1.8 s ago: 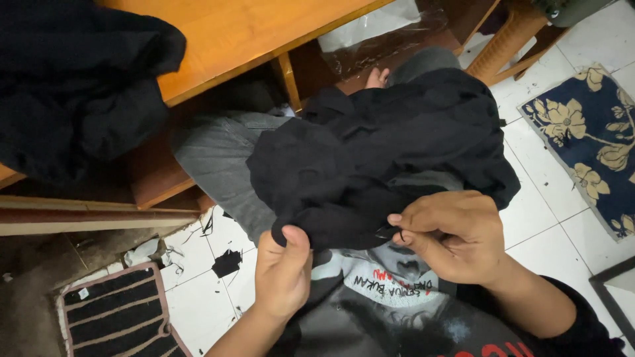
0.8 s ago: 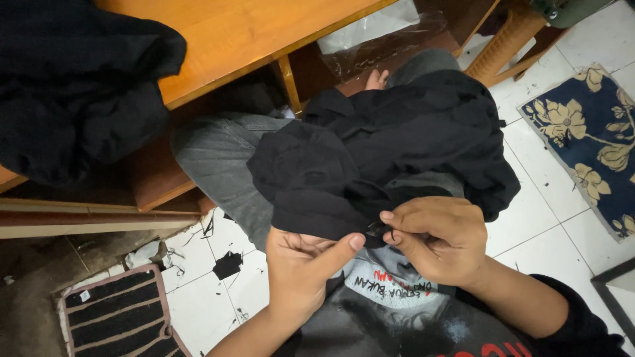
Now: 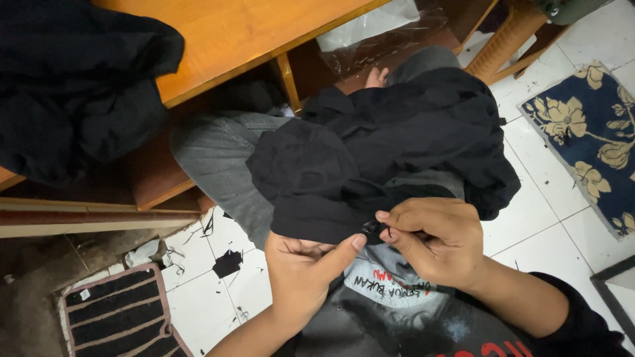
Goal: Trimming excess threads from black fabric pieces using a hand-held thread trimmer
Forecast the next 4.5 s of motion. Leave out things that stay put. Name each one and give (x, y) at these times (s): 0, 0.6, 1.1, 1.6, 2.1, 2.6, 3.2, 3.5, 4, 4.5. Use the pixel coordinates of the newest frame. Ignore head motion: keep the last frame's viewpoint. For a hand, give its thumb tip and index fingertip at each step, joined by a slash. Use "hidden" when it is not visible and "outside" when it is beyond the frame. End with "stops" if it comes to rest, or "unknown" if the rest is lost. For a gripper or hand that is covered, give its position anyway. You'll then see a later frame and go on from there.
black thread snips: (379, 227) (377, 226) (379, 224) (374, 224) (376, 224) (372, 226) (377, 223) (376, 224) (390, 213) (417, 190)
left hand: (362, 238)/(306, 265) (365, 238)/(345, 250) (355, 234)/(311, 260) (361, 239)/(342, 245) (354, 235)/(333, 246) (358, 238)/(343, 242) (351, 237)/(322, 246) (350, 235)/(315, 253) (347, 233)/(298, 265) (341, 230)/(302, 255)
right hand: (380, 231)/(392, 234) (378, 231)/(385, 236) (379, 229)/(390, 228) (376, 231)/(384, 230) (376, 230)/(385, 229) (373, 231)/(382, 231) (377, 230)/(386, 225) (376, 229)/(383, 224) (395, 216)/(399, 214) (427, 193)/(410, 181)

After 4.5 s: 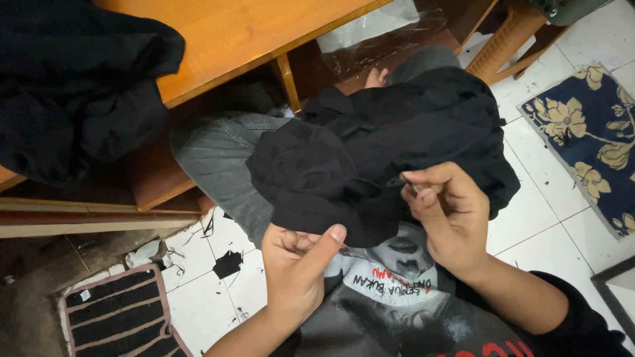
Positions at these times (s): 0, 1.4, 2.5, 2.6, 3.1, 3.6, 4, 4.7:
black thread snips: (417, 189) (374, 225) stops
left hand: (341, 229)/(302, 254) (358, 239)/(345, 236) (352, 237)/(339, 239) (349, 232)/(344, 231) (358, 235)/(350, 228) (355, 235)/(345, 233) (351, 234)/(340, 233) (356, 235)/(346, 228)
right hand: (426, 193)/(409, 180) (376, 232)/(378, 221) (376, 228)/(388, 231) (376, 227)/(388, 230) (373, 230)/(383, 227) (376, 228)/(389, 230) (376, 232)/(384, 226) (375, 230)/(382, 228)

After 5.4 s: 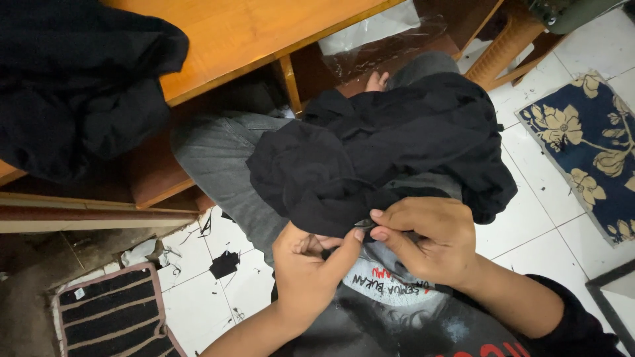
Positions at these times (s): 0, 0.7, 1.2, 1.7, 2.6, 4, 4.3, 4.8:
black thread snips: (372, 224) (372, 220) (371, 222) (376, 218) (374, 219) (374, 217) (425, 194) (457, 155)
left hand: (357, 233)/(343, 238) (359, 235)/(347, 225) (361, 235)/(349, 231) (351, 223)/(334, 220) (354, 227)/(326, 227) (360, 228)/(339, 225) (338, 223)/(317, 203) (260, 189)/(267, 162)
right hand: (371, 231)/(379, 231) (371, 229)/(381, 226) (369, 231)/(379, 228) (375, 226)/(386, 229) (373, 229)/(384, 225) (373, 226)/(383, 225) (435, 199)/(432, 195) (435, 139)/(415, 149)

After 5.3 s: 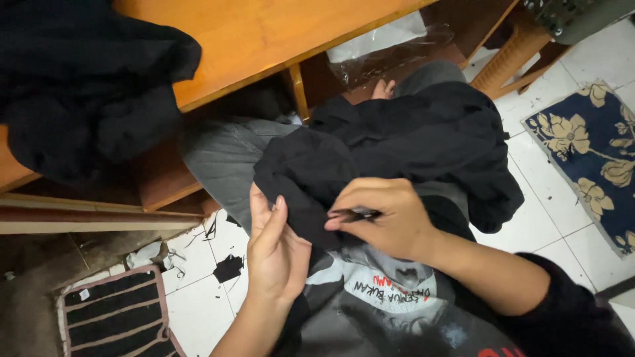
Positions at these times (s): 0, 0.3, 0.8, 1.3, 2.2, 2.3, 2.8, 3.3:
black fabric garment: (382, 159) (372, 159) (368, 162) (371, 165) (360, 171) stops
black thread snips: (359, 214) (531, 144) (474, 127) (354, 164) (404, 191) (412, 186) (427, 156) (415, 155)
left hand: (282, 200)/(270, 166) (267, 200)/(259, 168) (264, 204)/(262, 162) (258, 214)/(260, 175) (257, 237)/(255, 238) (259, 236)/(260, 233) (259, 224)/(270, 202) (258, 251)/(258, 183)
right hand: (323, 228)/(331, 217) (491, 131)/(492, 138) (445, 113)/(426, 117) (334, 179)/(332, 167) (362, 196)/(363, 188) (372, 183)/(373, 182) (397, 152)/(395, 158) (374, 187)/(388, 151)

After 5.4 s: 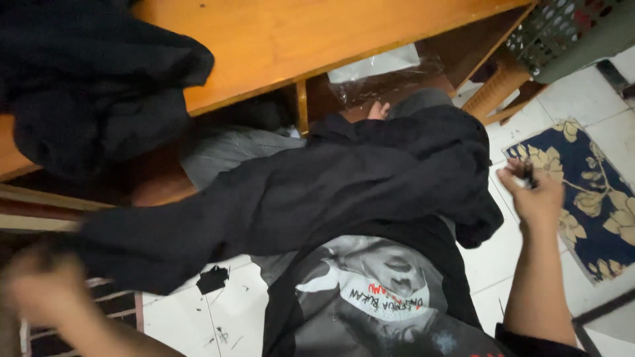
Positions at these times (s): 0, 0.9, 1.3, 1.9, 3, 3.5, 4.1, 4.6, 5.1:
black fabric garment: (327, 193) (327, 187) (277, 161) (237, 205) hidden hidden (312, 194) (314, 191) (297, 206)
black thread snips: (528, 174) (471, 218) (561, 172) (440, 162) hidden hidden hidden (562, 139) outside
left hand: (68, 271)/(61, 271) (312, 216)/(261, 114) (305, 172)/(294, 151) (250, 167)/(252, 155) (62, 176)/(103, 187) (338, 252)/(336, 211) (118, 178)/(112, 163) (237, 241)/(238, 195) (56, 231)/(62, 195)
right hand: (500, 172)/(510, 164) (446, 206)/(438, 200) (522, 147)/(513, 149) (410, 156)/(402, 146) unknown

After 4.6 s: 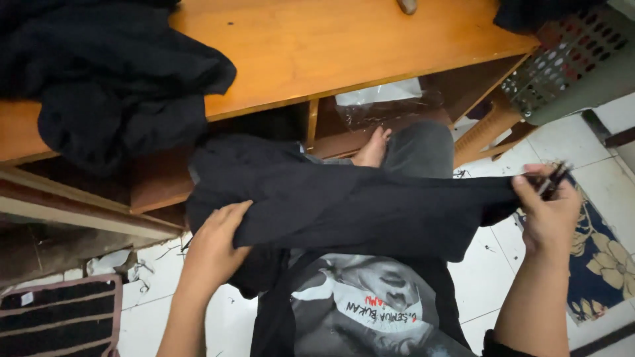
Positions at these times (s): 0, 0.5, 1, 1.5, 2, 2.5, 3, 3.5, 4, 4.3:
black fabric garment: (322, 206) (312, 216) (312, 211) (307, 216) (315, 217) (297, 222) (320, 218) (315, 218) (315, 216) (326, 220)
black thread snips: (554, 180) (631, 193) (633, 182) (529, 190) (453, 196) (456, 205) hidden hidden hidden hidden
left hand: (243, 247)/(250, 202) (83, 217)/(92, 184) (120, 188)/(110, 168) (143, 212)/(149, 201) (192, 214)/(181, 235) (192, 216)/(204, 220) (202, 268)/(166, 260) (252, 256)/(248, 257) (238, 253)/(247, 255) (206, 236)/(226, 252)
right hand: (517, 178)/(528, 171) (610, 175)/(595, 181) (599, 166)/(594, 174) (587, 168)/(595, 158) (431, 192)/(433, 187) (438, 199)/(437, 196) (547, 193)/(538, 190) (544, 195)/(536, 196) (539, 195)/(533, 193) (542, 194)/(535, 218)

